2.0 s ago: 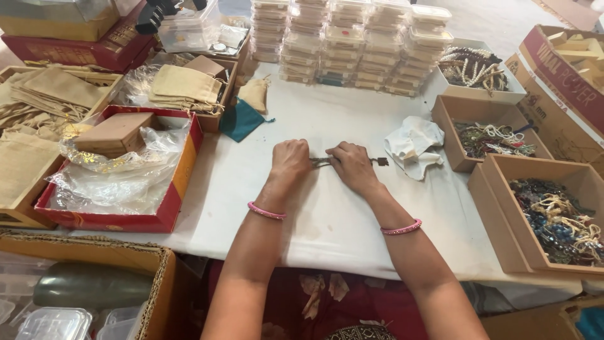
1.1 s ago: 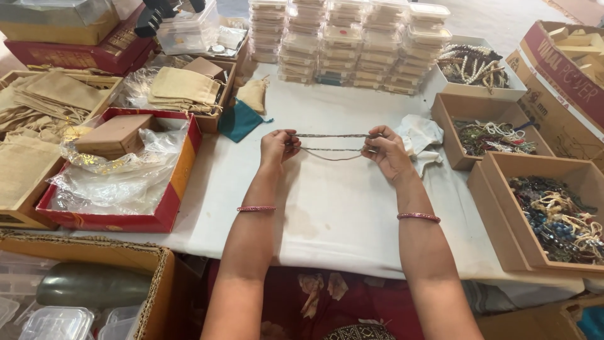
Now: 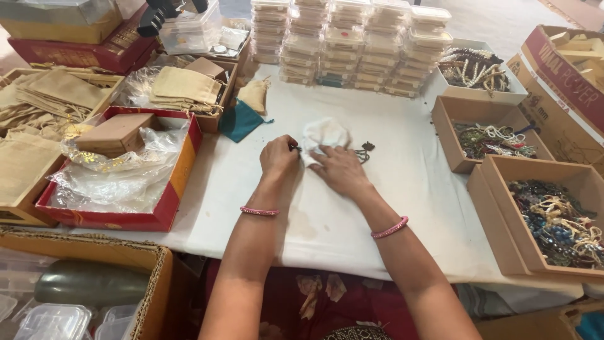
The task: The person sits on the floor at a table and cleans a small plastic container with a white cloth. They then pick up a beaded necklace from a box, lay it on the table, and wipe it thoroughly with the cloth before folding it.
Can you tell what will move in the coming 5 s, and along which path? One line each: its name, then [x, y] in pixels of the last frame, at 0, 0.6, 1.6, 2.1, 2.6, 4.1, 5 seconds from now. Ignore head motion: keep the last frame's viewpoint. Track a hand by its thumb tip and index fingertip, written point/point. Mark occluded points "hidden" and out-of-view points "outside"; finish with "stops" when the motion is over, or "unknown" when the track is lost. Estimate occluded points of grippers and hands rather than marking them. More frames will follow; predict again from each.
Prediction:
dark beaded necklace: [359, 154] [335, 153] [361, 150] [340, 152] [325, 150] [315, 155] [311, 154]
white cloth: [327, 136] [383, 128] [338, 143] [401, 151] [348, 145] [334, 148] [343, 157]
right hand: [310, 168]/[308, 153] [372, 141]/[378, 123] [328, 164]/[316, 151] [388, 147]/[382, 135] [333, 160]/[335, 142] [333, 174]/[329, 149] [521, 182]/[494, 121]

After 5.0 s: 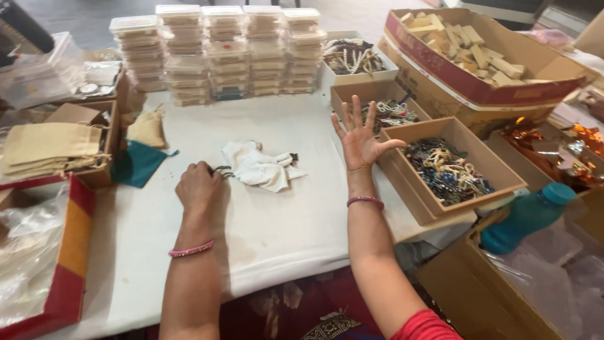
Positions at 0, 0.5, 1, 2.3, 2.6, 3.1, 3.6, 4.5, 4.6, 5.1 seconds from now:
dark beaded necklace: [227, 171] [224, 170] [226, 170] [253, 161] [282, 153] [256, 159] [254, 162] [253, 160] [245, 164] [252, 159]
white cloth: [261, 165] [261, 165] [245, 158] [297, 135] [243, 162] [298, 125] [294, 143] [291, 127] [248, 130] [291, 130]
right hand: [408, 145]/[374, 100] [410, 146]/[378, 98] [246, 177]/[241, 147] [292, 139]/[284, 134] [249, 177]/[231, 170] [300, 141]/[289, 130] [297, 149]/[292, 151] [286, 143]/[284, 139] [261, 158]/[246, 147] [286, 149]/[287, 140]

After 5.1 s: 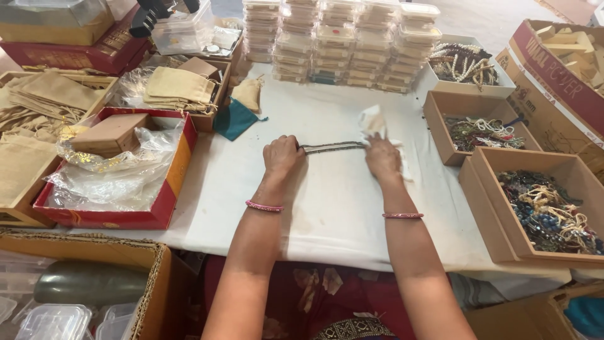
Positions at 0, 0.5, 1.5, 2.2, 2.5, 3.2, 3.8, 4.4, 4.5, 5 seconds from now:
dark beaded necklace: [334, 146] [361, 147] [317, 147] [359, 147] [337, 146] [339, 146] [335, 148] stops
white cloth: [377, 128] [320, 137] [333, 137] [330, 138] [386, 132] [393, 130] [378, 127] [383, 133] [372, 127] [386, 130]
right hand: [368, 146]/[371, 137] [307, 173]/[305, 147] [324, 156]/[325, 145] [322, 157]/[322, 144] [371, 145]/[379, 146] [378, 143]/[383, 147] [361, 146]/[368, 144] [365, 149]/[372, 150] [359, 144]/[365, 142] [369, 149]/[377, 147]

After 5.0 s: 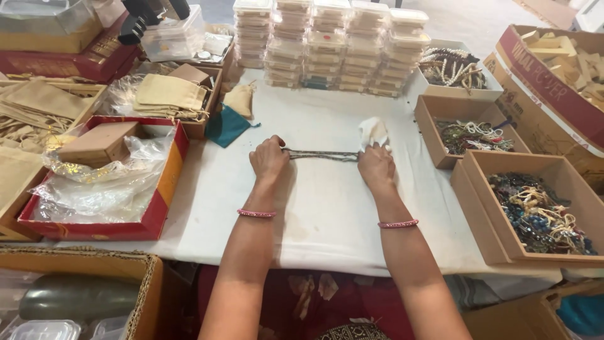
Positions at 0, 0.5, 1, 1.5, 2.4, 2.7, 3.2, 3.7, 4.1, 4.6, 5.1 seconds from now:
dark beaded necklace: [324, 155] [322, 155] [353, 151] [325, 153] [324, 153] [311, 154] [326, 152] [320, 154] [311, 152] [318, 165] [322, 154]
white cloth: [375, 135] [368, 131] [312, 140] [362, 134] [344, 137] [313, 128] [349, 132] [419, 141] stops
left hand: [285, 152]/[282, 144] [288, 153]/[286, 153] [292, 151]/[285, 148] [292, 156]/[282, 150] [289, 153]/[286, 152] [294, 152]/[288, 151] [290, 147]/[285, 148] [313, 140]/[315, 144] [294, 123]/[304, 124] [315, 143]/[319, 156] [298, 128]/[299, 132]
right hand: [359, 154]/[367, 151] [345, 154]/[362, 139] [313, 163]/[313, 142] [350, 151]/[356, 149] [350, 155]/[338, 150] [321, 154]/[313, 139] [359, 147]/[359, 148] [318, 157]/[322, 131] [314, 156]/[315, 157] [322, 142]/[326, 147] [337, 136]/[335, 143]

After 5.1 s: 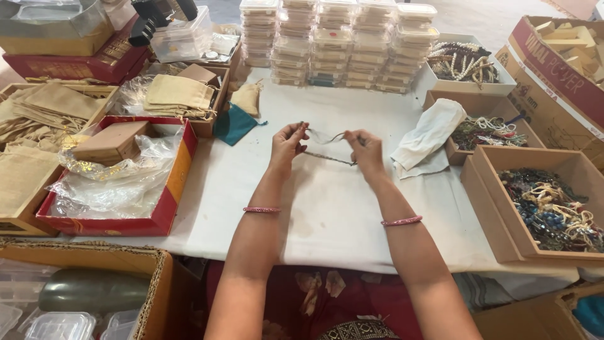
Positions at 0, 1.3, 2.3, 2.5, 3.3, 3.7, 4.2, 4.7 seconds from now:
dark beaded necklace: [329, 151] [343, 153] [316, 146] [331, 149] [332, 152] [317, 154] [327, 153] [328, 150]
white cloth: [427, 138] [427, 138] [354, 132] [375, 132] [372, 139] [328, 138] [340, 114] [352, 135]
left hand: [305, 125]/[307, 130] [316, 145]/[308, 147] [291, 147]/[284, 146] [298, 151]/[292, 149] [295, 148]/[289, 148] [296, 151]/[290, 149] [300, 151]/[295, 150] [300, 153]/[295, 151]
right hand: [344, 133]/[343, 140] [374, 139]/[377, 134] [324, 158]/[328, 138] [357, 144]/[362, 141] [369, 148]/[369, 148] [334, 157]/[320, 156] [336, 141]/[335, 125] [344, 152]/[343, 146]

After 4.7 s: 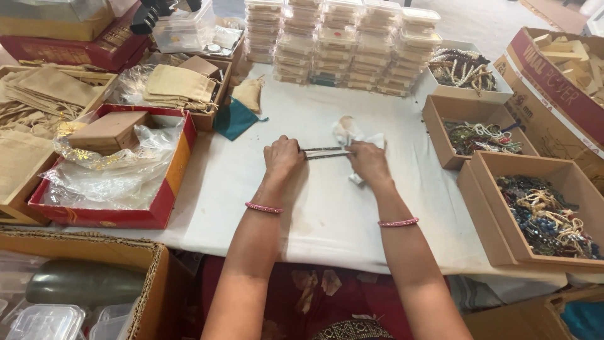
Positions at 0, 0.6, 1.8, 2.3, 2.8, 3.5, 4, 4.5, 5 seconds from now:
dark beaded necklace: [330, 152] [361, 152] [338, 153] [327, 150] [360, 151] [340, 152] [327, 165] [323, 154] [327, 163]
white cloth: [357, 138] [313, 144] [377, 133] [345, 138] [312, 141] [426, 147] [418, 149] stops
left hand: [302, 154]/[296, 152] [304, 151]/[297, 150] [295, 149]/[292, 147] [295, 150]/[293, 150] [297, 149]/[294, 150] [311, 140]/[307, 143] [324, 142]/[324, 151] [308, 123]/[321, 124] [324, 133]/[330, 151]
right hand: [346, 155]/[344, 149] [331, 159]/[313, 147] [380, 146]/[374, 139] [357, 157]/[343, 146] [328, 157]/[309, 146] [377, 139]/[390, 123] [333, 150]/[328, 143] [332, 149]/[333, 146] [334, 144]/[336, 149]

